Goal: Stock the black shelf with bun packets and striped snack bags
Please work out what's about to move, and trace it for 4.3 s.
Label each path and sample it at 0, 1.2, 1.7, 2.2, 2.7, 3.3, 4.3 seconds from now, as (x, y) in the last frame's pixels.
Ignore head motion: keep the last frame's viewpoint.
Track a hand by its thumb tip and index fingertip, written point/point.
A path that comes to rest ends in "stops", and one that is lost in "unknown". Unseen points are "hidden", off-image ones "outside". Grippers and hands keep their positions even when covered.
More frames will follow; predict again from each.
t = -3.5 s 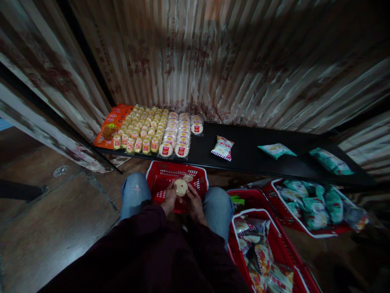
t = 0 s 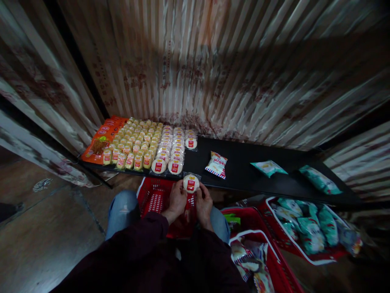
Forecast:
round bun packet with red label: (191, 184) (199, 166) (197, 159) (196, 153) (194, 150) (193, 148) (192, 146)
left hand: (182, 191)/(184, 181) (193, 172)/(195, 166) (193, 166)/(193, 159) (195, 159)/(193, 153) (196, 157)/(192, 150) stops
right hand: (199, 188)/(198, 184) (204, 170)/(204, 167) (203, 163)/(201, 160) (202, 157)/(201, 154) (201, 153)/(200, 152) (199, 152)/(198, 151) (201, 143)/(199, 144)

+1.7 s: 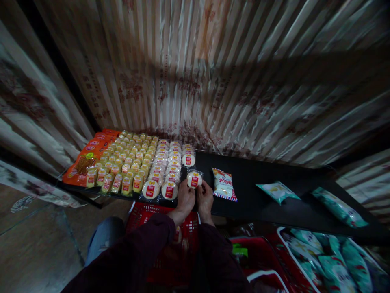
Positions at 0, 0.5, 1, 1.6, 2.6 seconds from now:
round bun packet with red label: (194, 180) (193, 172) (191, 168) (189, 166) (189, 164)
left hand: (190, 189)/(190, 180) (192, 181)/(190, 172) (193, 177)/(188, 168) stops
right hand: (201, 185)/(199, 181) (200, 178)/(199, 174) (199, 173)/(198, 170) (197, 171)/(196, 168) (199, 161)/(197, 160)

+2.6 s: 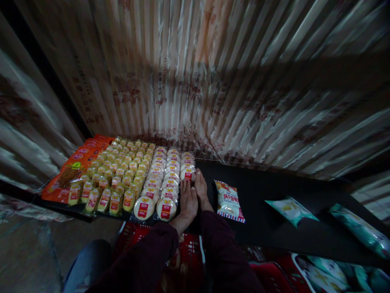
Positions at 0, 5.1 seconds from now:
round bun packet with red label: (188, 175) (183, 185)
left hand: (192, 189)/(188, 181) outside/(164, 281)

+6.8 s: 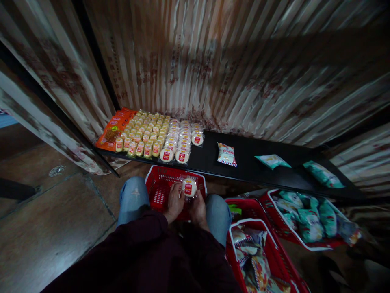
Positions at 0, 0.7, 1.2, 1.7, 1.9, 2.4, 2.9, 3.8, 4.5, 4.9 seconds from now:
round bun packet with red label: (189, 188) (187, 187) (184, 188) (186, 188) (187, 187) (196, 186) (197, 181) (200, 169) (202, 158) (202, 152)
left hand: (181, 192)/(184, 186) (189, 191)/(187, 188) unknown
right hand: (196, 189)/(190, 187) (193, 191)/(189, 187) (189, 193)/(188, 187) (192, 193)/(191, 187) (191, 191)/(190, 184) (200, 187)/(195, 186) (203, 182)/(202, 178) (207, 172)/(206, 169) (208, 162)/(207, 161) (209, 157)/(207, 156)

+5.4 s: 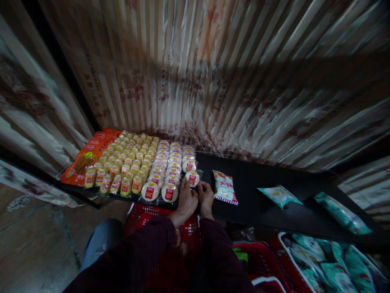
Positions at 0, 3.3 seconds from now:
right hand: (200, 184)/(198, 184) (201, 165)/(197, 162)

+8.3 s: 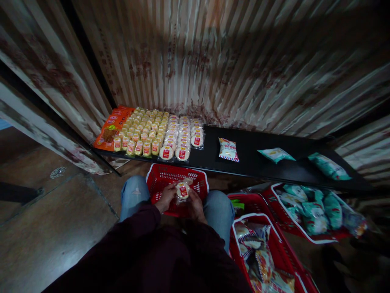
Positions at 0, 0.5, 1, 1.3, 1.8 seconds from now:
left hand: (180, 189)/(180, 186) (180, 184)/(179, 181) (180, 184)/(179, 182) (178, 188)/(178, 184) (187, 192)/(182, 183)

